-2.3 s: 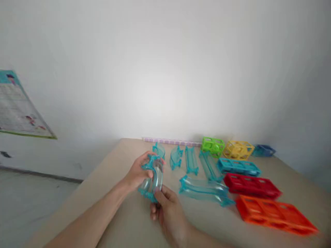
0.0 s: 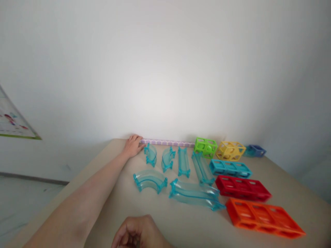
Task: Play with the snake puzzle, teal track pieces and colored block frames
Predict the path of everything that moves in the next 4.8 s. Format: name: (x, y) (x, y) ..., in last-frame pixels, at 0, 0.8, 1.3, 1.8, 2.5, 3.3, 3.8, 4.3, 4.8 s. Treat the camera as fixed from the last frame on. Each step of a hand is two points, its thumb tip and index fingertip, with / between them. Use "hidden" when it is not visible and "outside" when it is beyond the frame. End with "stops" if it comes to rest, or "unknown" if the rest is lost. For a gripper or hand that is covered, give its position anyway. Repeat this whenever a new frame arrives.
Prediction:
purple and white snake puzzle: (171, 143) (170, 135) (141, 96) (99, 203) (118, 208) outside (100, 226) (123, 214) (134, 192)
left hand: (145, 145)/(144, 139) (139, 141)/(137, 142) (124, 138)/(125, 144) (117, 148)/(114, 154) (123, 151)/(123, 151) (130, 155)/(128, 154) (128, 154)/(127, 155) (123, 151)/(124, 157) (130, 154)/(140, 161)
right hand: outside outside outside (139, 204)/(119, 213) (119, 239)/(119, 213) outside/(113, 213) outside/(119, 204) (133, 209)/(126, 218) (144, 192)/(131, 198)

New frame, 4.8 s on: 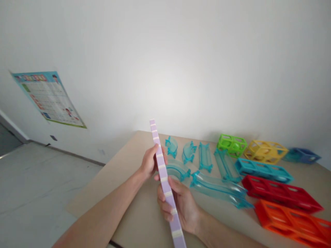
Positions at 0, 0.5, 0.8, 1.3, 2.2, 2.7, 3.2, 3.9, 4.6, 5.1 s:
purple and white snake puzzle: (163, 174) (159, 168) (154, 166) (151, 158) (162, 133) (152, 136) (155, 132) (147, 130) (145, 139) (189, 114)
left hand: (156, 143)/(164, 150) (159, 146)/(161, 154) (155, 145)/(156, 154) (157, 150)/(156, 164) (157, 152)/(163, 170) (156, 164)/(162, 177) (157, 164)/(161, 173) (156, 164)/(158, 172) (143, 165)/(155, 175) (158, 148)/(171, 165)
right hand: (169, 176)/(158, 179) (166, 179)/(156, 185) (165, 182)/(154, 193) (162, 178)/(154, 189) (158, 188)/(162, 201) (163, 195)/(160, 196) (161, 195)/(159, 190) (160, 197)/(160, 189) (161, 197)/(159, 191) (176, 181)/(177, 169)

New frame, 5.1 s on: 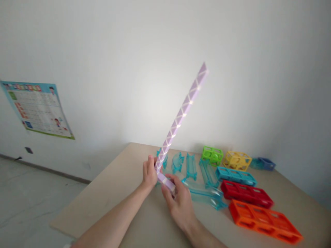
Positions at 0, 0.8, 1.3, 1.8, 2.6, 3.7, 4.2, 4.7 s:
purple and white snake puzzle: (175, 128) (211, 188) (211, 187) (180, 200) (171, 204) (161, 197) (160, 198) (167, 195)
left hand: (150, 156)/(160, 172) (160, 167)/(162, 179) (165, 171)/(162, 183) (163, 166)/(159, 178) (163, 166)/(157, 178) (165, 170)/(164, 179) (165, 173)/(166, 177) (162, 177)/(165, 176)
right hand: (164, 186)/(165, 176) (173, 177)/(174, 173) (172, 177)/(175, 184) (167, 182)/(167, 172) unknown

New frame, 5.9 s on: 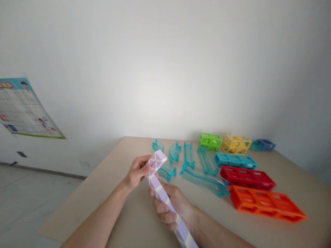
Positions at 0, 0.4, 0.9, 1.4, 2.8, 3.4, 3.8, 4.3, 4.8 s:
purple and white snake puzzle: (161, 192) (163, 193) (162, 193) (164, 194) (158, 185) (153, 185) (149, 186) (147, 199) (144, 187)
left hand: (150, 166)/(155, 171) (158, 164)/(160, 165) (160, 168)/(163, 165) (155, 177)/(161, 172) (160, 163)/(159, 163) (157, 161)/(157, 167) (157, 165)/(154, 172) (157, 174)/(158, 176) unknown
right hand: (158, 179)/(152, 194) (160, 175)/(152, 187) (160, 175)/(150, 188) (158, 185)/(153, 194) (157, 181)/(151, 190) (154, 187)/(143, 204) (152, 195)/(145, 216) (154, 201)/(149, 223) (156, 187)/(147, 210)

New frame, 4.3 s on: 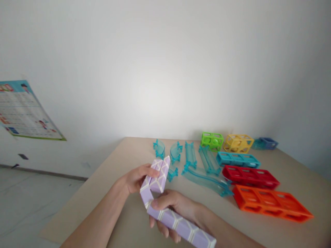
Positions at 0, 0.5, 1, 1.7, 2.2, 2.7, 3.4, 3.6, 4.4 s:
purple and white snake puzzle: (149, 200) (145, 188) (146, 194) (148, 192) (150, 192) (147, 197) (152, 193) (154, 189) (154, 177)
right hand: (155, 202)/(151, 225) (157, 188)/(148, 211) (154, 193)/(147, 216) (155, 191)/(148, 212) (157, 188)/(148, 210) (153, 191)/(148, 221) (146, 200)/(145, 218) (148, 195)/(145, 209) (163, 175)/(152, 188)

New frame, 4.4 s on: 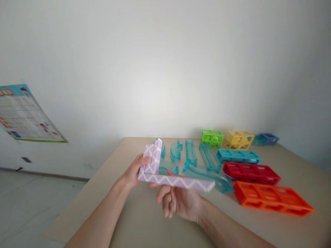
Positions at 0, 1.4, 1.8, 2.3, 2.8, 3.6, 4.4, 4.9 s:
purple and white snake puzzle: (155, 176) (162, 164) (162, 162) (161, 162) (164, 163) (161, 163) (161, 163) (165, 162)
left hand: (152, 159)/(154, 163) (166, 169)/(163, 164) (165, 168)/(162, 162) (165, 168)/(161, 163) (166, 170)/(163, 161) (162, 166)/(161, 162) (154, 153)/(154, 151) (146, 152)/(153, 149)
right hand: (164, 173)/(153, 187) (170, 165)/(169, 164) (170, 166)/(173, 163) (170, 170)/(173, 166) (168, 168)/(177, 176) (166, 172)/(168, 175) (175, 161)/(171, 159) (179, 159)/(173, 163)

